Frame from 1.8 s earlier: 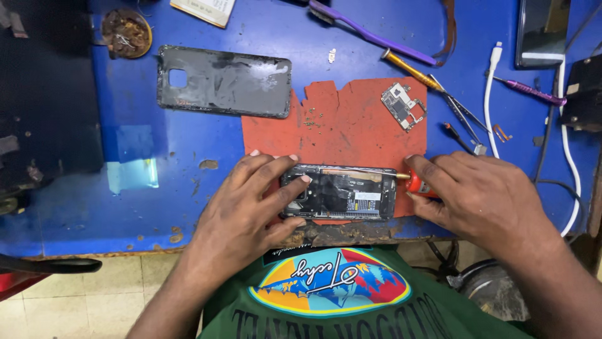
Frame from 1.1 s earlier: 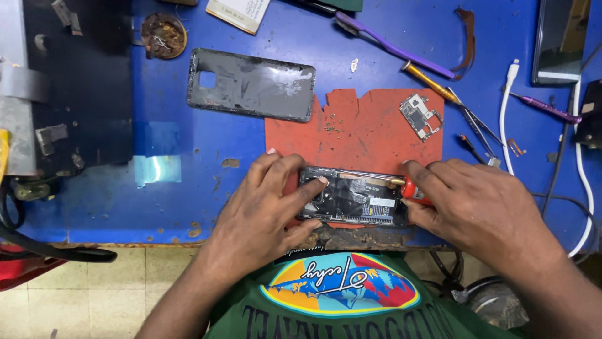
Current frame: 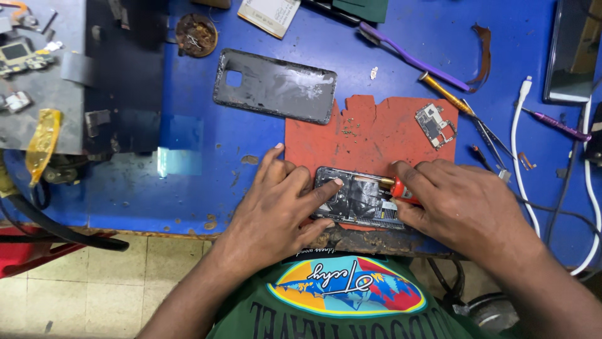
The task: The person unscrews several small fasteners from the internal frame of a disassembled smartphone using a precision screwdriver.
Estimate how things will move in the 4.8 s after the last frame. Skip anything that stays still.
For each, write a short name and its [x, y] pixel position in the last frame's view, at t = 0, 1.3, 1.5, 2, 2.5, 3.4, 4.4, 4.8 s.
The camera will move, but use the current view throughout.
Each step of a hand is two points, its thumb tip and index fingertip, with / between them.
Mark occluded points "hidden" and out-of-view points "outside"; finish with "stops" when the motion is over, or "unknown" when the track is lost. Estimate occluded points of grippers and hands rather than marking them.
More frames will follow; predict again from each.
black smartphone with exposed internals: [365, 200] [439, 194] [387, 167] [425, 190] [422, 186] [422, 186] [424, 182] [427, 181]
red tool with thin metal needle tip: [399, 188] [461, 256] [406, 231] [412, 267] [404, 269] [413, 278] [425, 278] [423, 275]
left hand: [326, 228]/[335, 184] [397, 234]/[391, 192] [350, 219]/[345, 161] [377, 237]/[380, 176] [374, 234]/[374, 173] [373, 233]/[377, 175] [376, 235]/[379, 177] [380, 230]/[381, 186]
right hand: [399, 206]/[398, 167] [402, 225]/[423, 203] [400, 246]/[420, 221] [398, 281]/[425, 247] [389, 281]/[417, 248] [400, 289]/[425, 254] [415, 283]/[439, 249] [412, 285]/[437, 249]

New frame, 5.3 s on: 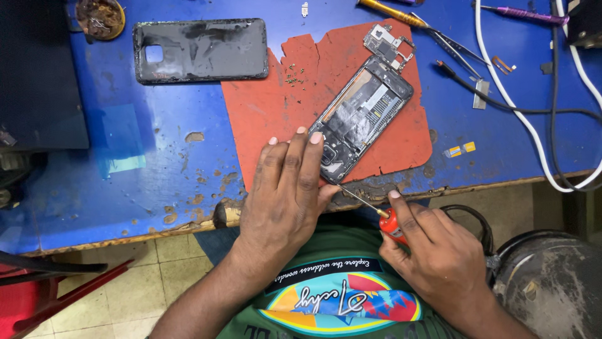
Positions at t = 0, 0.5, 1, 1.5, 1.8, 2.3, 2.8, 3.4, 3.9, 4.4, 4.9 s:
black smartphone with exposed internals: [362, 120] [363, 122] [359, 120] [358, 125] [353, 125] stops
red tool with thin metal needle tip: [391, 223] [380, 220] [364, 210] [369, 202] [365, 202] [367, 195] [365, 200] [369, 206] [368, 211] [372, 213] [360, 203]
left hand: [335, 189]/[314, 136] [332, 191]/[309, 133] [330, 189]/[306, 133] [319, 184]/[308, 136] [314, 190]/[322, 155] [309, 192]/[323, 146] [308, 191]/[323, 150] [305, 193]/[322, 153] [312, 195]/[323, 154] [276, 176]/[276, 166] [270, 176]/[273, 168]
right hand: [386, 238]/[395, 191] [372, 239]/[384, 186] [357, 231]/[368, 178] [361, 220]/[370, 169] [360, 222]/[371, 172] [361, 213]/[371, 165] [358, 222]/[368, 171] [360, 227]/[370, 175] [362, 234]/[372, 180] [367, 235]/[376, 182] [357, 220]/[366, 170]

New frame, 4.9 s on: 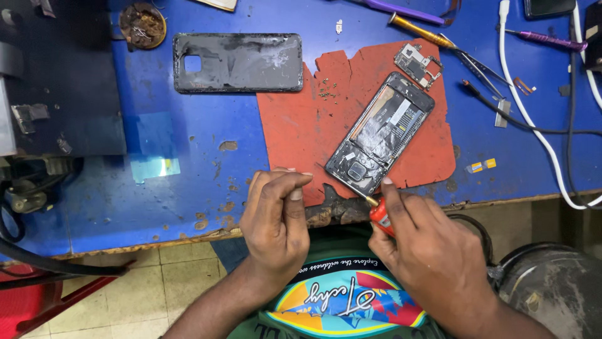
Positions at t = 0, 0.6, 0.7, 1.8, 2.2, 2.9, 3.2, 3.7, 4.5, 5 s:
black smartphone with exposed internals: [380, 135] [380, 135] [377, 150] [346, 172] [345, 173] [344, 173] stops
red tool with thin metal needle tip: [381, 214] [457, 191] [458, 198] [448, 202] [440, 203] [417, 207] [407, 208] [391, 211] [371, 213] [459, 202]
left hand: [297, 184]/[301, 177] [364, 196]/[354, 134] [349, 205]/[344, 136] [303, 211]/[307, 134] [303, 211]/[307, 134] [300, 211]/[303, 132] [299, 212]/[302, 134] [298, 216]/[302, 142] [299, 218]/[300, 142] [300, 216]/[299, 136]
right hand: [376, 230]/[389, 181] [442, 207]/[463, 163] [444, 212]/[460, 171] [450, 218]/[448, 182] [444, 221]/[437, 180] [423, 222]/[417, 183] [412, 223]/[407, 183] [402, 229]/[389, 184] [383, 228]/[374, 184] [463, 212]/[459, 178]

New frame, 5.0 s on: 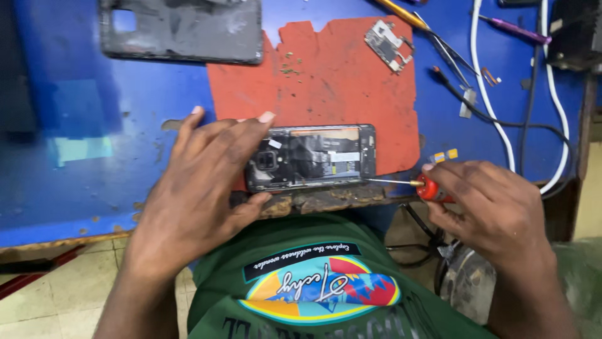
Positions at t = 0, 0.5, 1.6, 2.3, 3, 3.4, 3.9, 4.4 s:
red tool with thin metal needle tip: [429, 188] [451, 189] [432, 193] [421, 195] [413, 195] [402, 197] [434, 195] [442, 196]
right hand: [432, 198]/[431, 165] [454, 195]/[452, 170] [436, 204]/[430, 170] [423, 208]/[420, 173] [415, 212]/[413, 174] [408, 214]/[401, 177] [441, 210]/[437, 175] [451, 214]/[445, 175]

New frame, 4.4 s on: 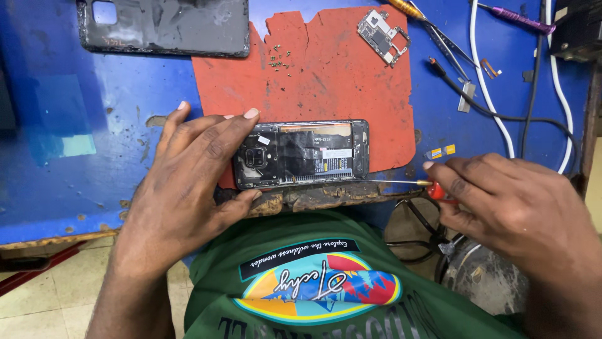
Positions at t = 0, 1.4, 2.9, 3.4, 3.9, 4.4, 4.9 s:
black smartphone with exposed internals: [301, 154] [309, 130] [305, 133] [305, 134] [306, 134] [301, 143] [276, 148]
red tool with thin metal needle tip: [435, 190] [422, 161] [401, 142] [402, 142] [402, 141] [441, 146] [406, 179]
left hand: [253, 202]/[252, 114] [295, 196]/[259, 151] [293, 199]/[250, 159] [292, 199]/[252, 160] [292, 198]/[250, 158] [266, 201]/[240, 143] [294, 201]/[298, 160]
right hand: [445, 209]/[439, 169] [411, 176]/[434, 135] [392, 156]/[405, 114] [393, 158]/[407, 116] [390, 158]/[405, 117] [424, 160]/[448, 118] [392, 202]/[398, 155]

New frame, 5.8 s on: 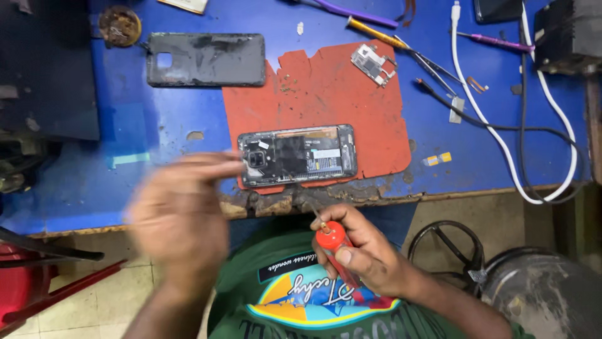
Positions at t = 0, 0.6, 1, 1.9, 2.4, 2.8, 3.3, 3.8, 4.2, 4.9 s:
black smartphone with exposed internals: [297, 155] [297, 155] [297, 155] [297, 155] [300, 169] [302, 169] [304, 170] [304, 171] [301, 171] [296, 172]
red tool with thin metal needle tip: [331, 236] [309, 237] [306, 251] [425, 152] [424, 149] [425, 148] [418, 149] [403, 152] [388, 152] [357, 155]
left hand: [199, 173]/[226, 175] [277, 196]/[291, 204] [159, 177]/[180, 182] [159, 172]/[158, 152] [266, 206]/[246, 147] [267, 209]/[248, 150] [269, 209]/[249, 150] [270, 209]/[249, 150] [270, 209]/[247, 148] [266, 208]/[257, 165]
right hand: [338, 253]/[317, 230] [319, 249]/[296, 233] [319, 261]/[299, 245] [425, 168]/[423, 132] [428, 162]/[422, 132] [430, 159]/[419, 129] [423, 159]/[412, 131] [410, 164]/[397, 133] [393, 167]/[382, 137] [361, 177]/[354, 136]

